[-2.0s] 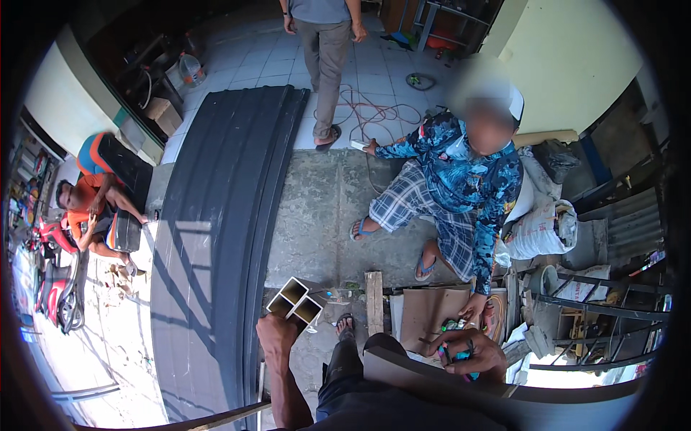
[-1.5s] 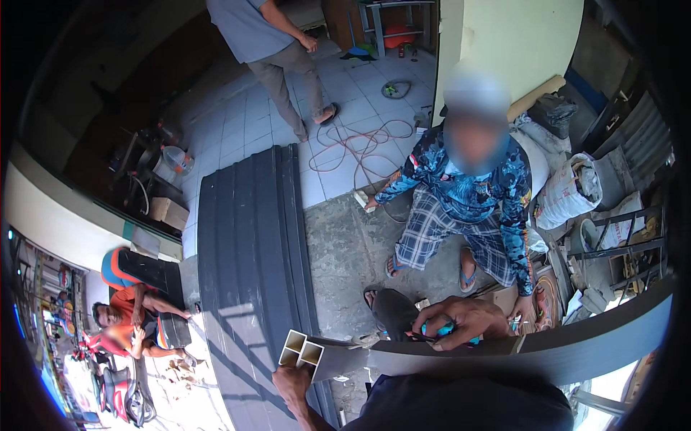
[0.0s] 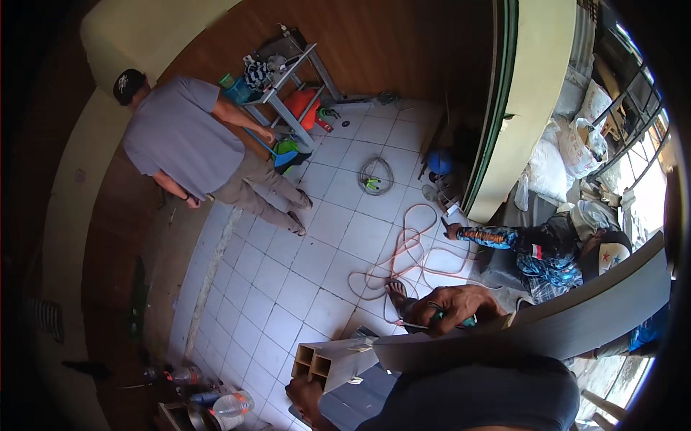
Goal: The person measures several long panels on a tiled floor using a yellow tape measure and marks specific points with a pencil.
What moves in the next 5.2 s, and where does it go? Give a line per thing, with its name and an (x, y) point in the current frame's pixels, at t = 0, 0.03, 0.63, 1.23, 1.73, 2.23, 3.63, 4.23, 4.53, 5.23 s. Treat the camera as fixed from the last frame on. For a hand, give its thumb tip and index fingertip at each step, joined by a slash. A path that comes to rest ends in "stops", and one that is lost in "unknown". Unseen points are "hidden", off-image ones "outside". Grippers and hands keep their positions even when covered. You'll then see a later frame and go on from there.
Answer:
grey hollow panel: (518, 335) (505, 321) (347, 213) (260, 236) (324, 226) (331, 227) (351, 239) (342, 238) stops
grey hollow panel with masking tape: (329, 364) (321, 352) (285, 210) (286, 202) (300, 230) (318, 220) (314, 214) stops
grey hollow panel: (303, 361) (295, 348) (266, 197) (278, 191) (299, 215) (316, 200) stops
teal tape measure with yellow blade: (453, 319) (442, 307) (340, 218) (281, 242) (324, 235) (329, 231) (353, 279) (328, 256) (335, 263) (331, 253)
pink tape measure: hidden hidden hidden hidden hidden hidden hidden hidden (356, 261) (333, 266)
dark pencil: (413, 325) (401, 312) (317, 211) hidden hidden hidden (371, 267) (354, 246) (367, 255) (345, 245)
strip of masking tape: hidden hidden hidden (321, 195) (354, 212) (371, 203) (353, 204) stops
left hand: (311, 380)/(310, 381) (304, 370)/(303, 372) (268, 217)/(265, 221) (257, 219)/(257, 222) (250, 258)/(248, 260) (269, 251)/(270, 253) (325, 251)/(330, 235) (332, 251)/(336, 253) (335, 261)/(340, 256) (332, 251)/(337, 251)
right hand: (502, 312)/(436, 333) (490, 300)/(426, 322) (357, 225)/(334, 231) (276, 246)/(276, 249) (319, 238)/(318, 237) (328, 236)/(327, 234) (365, 268)/(363, 270) (349, 249)/(347, 252) (359, 254)/(358, 254) (341, 249)/(340, 250)

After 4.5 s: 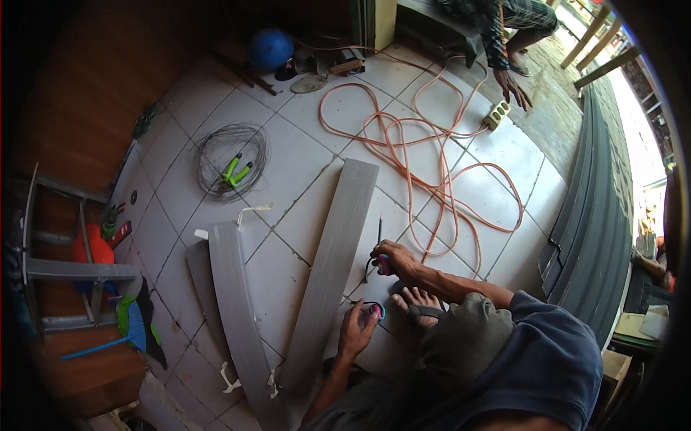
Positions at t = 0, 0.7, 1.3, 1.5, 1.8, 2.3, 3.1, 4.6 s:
grey hollow panel: (329, 264) (329, 264) (329, 264) (329, 264) (329, 264) (329, 264) (329, 264) (342, 282)
teal tape measure with yellow blade: (374, 312) (348, 317) (336, 331) (309, 365) (315, 357) (307, 350) (304, 354) (287, 395)
pink tape measure: (384, 264) (376, 315) stops
dark pencil: (380, 234) (342, 276) (337, 272) (359, 160) (364, 149) (387, 153) (407, 172) (422, 173)
left hand: (371, 312)/(361, 298) (346, 311)/(346, 302) (339, 331)/(329, 319) (315, 352)/(315, 352) (314, 347)/(313, 348) (309, 342)/(306, 347) (309, 345)/(305, 348) (276, 382)/(283, 385)
right hand: (373, 251)/(371, 255) (351, 287)/(348, 292) (347, 287)/(354, 285) (362, 182)/(372, 178) (362, 159)/(370, 155) (382, 166)/(387, 166) (405, 174)/(411, 180) (410, 175)/(407, 178)

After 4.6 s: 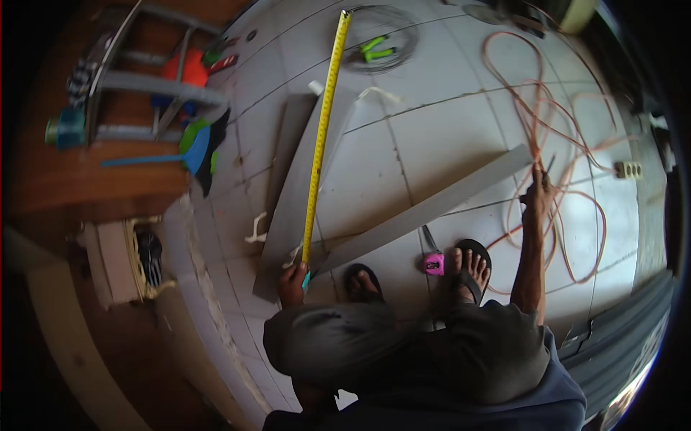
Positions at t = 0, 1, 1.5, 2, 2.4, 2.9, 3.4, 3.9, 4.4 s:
grey hollow panel: (426, 210) (437, 188) (384, 224) (402, 219) (404, 214) (373, 186) (376, 173) stops
grey hollow panel with masking tape: (299, 194) (299, 194) (299, 194) (299, 194) (299, 194) (299, 194) (306, 193) (301, 171) (310, 163)
teal tape measure with yellow blade: (302, 279) (340, 275) (325, 305) (326, 294) (328, 289) (318, 298) hidden hidden hidden
dark pencil: (548, 168) hidden hidden (421, 208) (416, 208) (352, 223) (421, 211) (468, 206) (411, 65)
strip of masking tape: (379, 94) (379, 94) (379, 94) (379, 94) (379, 94) (379, 94) (376, 100) (363, 81) (373, 38)
left hand: (301, 262)/(305, 268) (318, 274)/(324, 266) (312, 294)/(320, 292) (314, 283)/(323, 281) (317, 280)/(326, 279) (307, 285)/(316, 286) (300, 238)/(279, 229) (302, 210)/(273, 169) (306, 262)/(266, 194)
right hand: (538, 161)/(533, 161) (515, 100)/(517, 95) (430, 217)/(408, 185) (433, 212)/(413, 196) (428, 211)/(410, 195) (360, 207)/(351, 201) (427, 213)/(430, 197) (479, 212)/(486, 204) (386, 77)/(402, 54)

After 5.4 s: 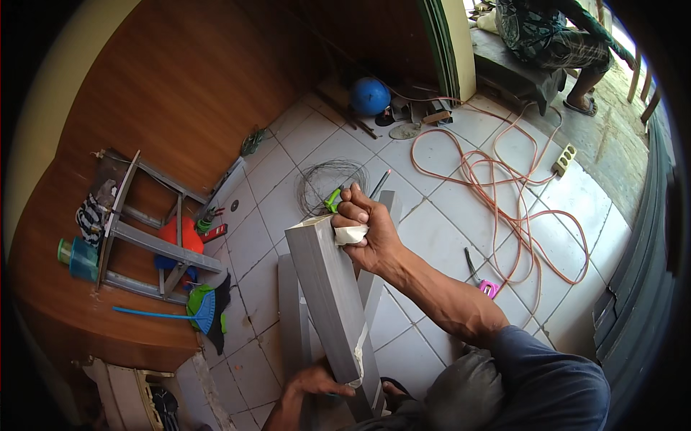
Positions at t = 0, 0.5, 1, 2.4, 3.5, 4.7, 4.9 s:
grey hollow panel with masking tape: (335, 307) (347, 317) (346, 344) (412, 327) (420, 294) (398, 333) (398, 333)
teal tape measure with yellow blade: hidden hidden hidden hidden hidden (417, 354) (402, 362)
dark pencil: (379, 185) (323, 148) (406, 158) (433, 245) (469, 271) (445, 313) (475, 257)
strip of masking tape: (350, 234) (336, 150) (413, 125) (520, 284) stops
left hand: (349, 390)/(352, 355) (351, 384)/(361, 344) (332, 404)/(350, 377) (434, 326)/(412, 292) (391, 314)/(376, 313) (422, 341)/(423, 335) (412, 353)/(412, 349)
right hand: (358, 181)/(352, 195) (316, 154)/(317, 169) (411, 163)/(416, 153) (444, 244)/(441, 240) (468, 276)/(470, 275) (439, 321)/(447, 322) (471, 268)/(478, 265)

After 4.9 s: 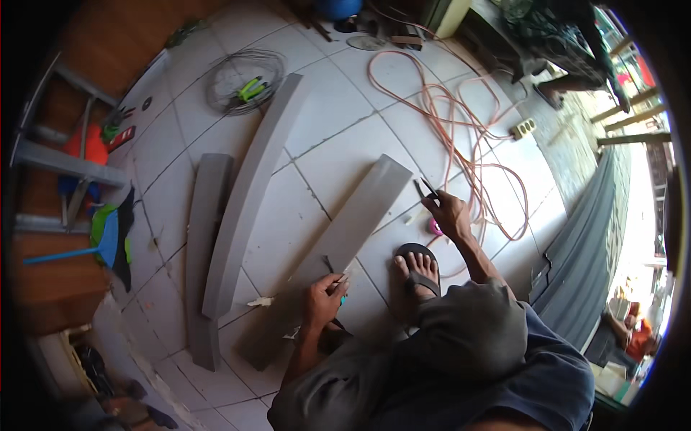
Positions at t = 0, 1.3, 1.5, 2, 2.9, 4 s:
grey hollow panel with masking tape: (329, 253) (329, 253) (332, 258) (340, 244) (352, 210) (327, 229)
teal tape measure with yellow blade: (340, 295) (330, 302) hidden hidden (313, 290) hidden
dark pencil: (430, 189) (463, 191) (492, 186) (448, 209) (423, 206) (423, 206)
left hand: (352, 286)/(351, 281) (348, 297)/(339, 285) (320, 310)/(294, 280) (315, 314)/(288, 267) (342, 288)/(339, 264) (318, 273)/(294, 262)
right hand: (424, 199)/(429, 198) (455, 211)/(457, 210) (498, 193)/(495, 190) (456, 209)/(457, 201) (367, 231)/(364, 221) (358, 189)/(369, 183)

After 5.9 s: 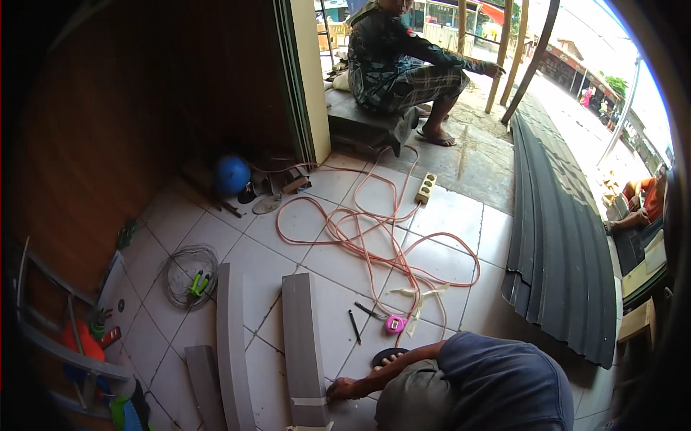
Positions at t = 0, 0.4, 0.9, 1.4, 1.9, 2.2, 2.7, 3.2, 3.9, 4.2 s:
grey hollow panel with masking tape: (304, 350) (288, 360) (291, 360) (290, 356) (292, 356) (291, 355) (288, 352) (285, 349) (293, 355) (290, 356)
strip of masking tape: (309, 401) (296, 407) (303, 408) (299, 377) (298, 375) (298, 372) (297, 372) stops
left hand: outside (317, 425)/(277, 412) (323, 429)/(280, 414) outside/(283, 423) outside/(288, 419) unknown
right hand: (320, 407)/(320, 408) (318, 401)/(316, 401) (303, 369)/(310, 374) (308, 293)/(316, 289) (316, 368)/(317, 367) (314, 366)/(316, 364) (312, 366)/(315, 366) (312, 370)/(315, 369) (310, 372)/(319, 370) (297, 353)/(304, 362)

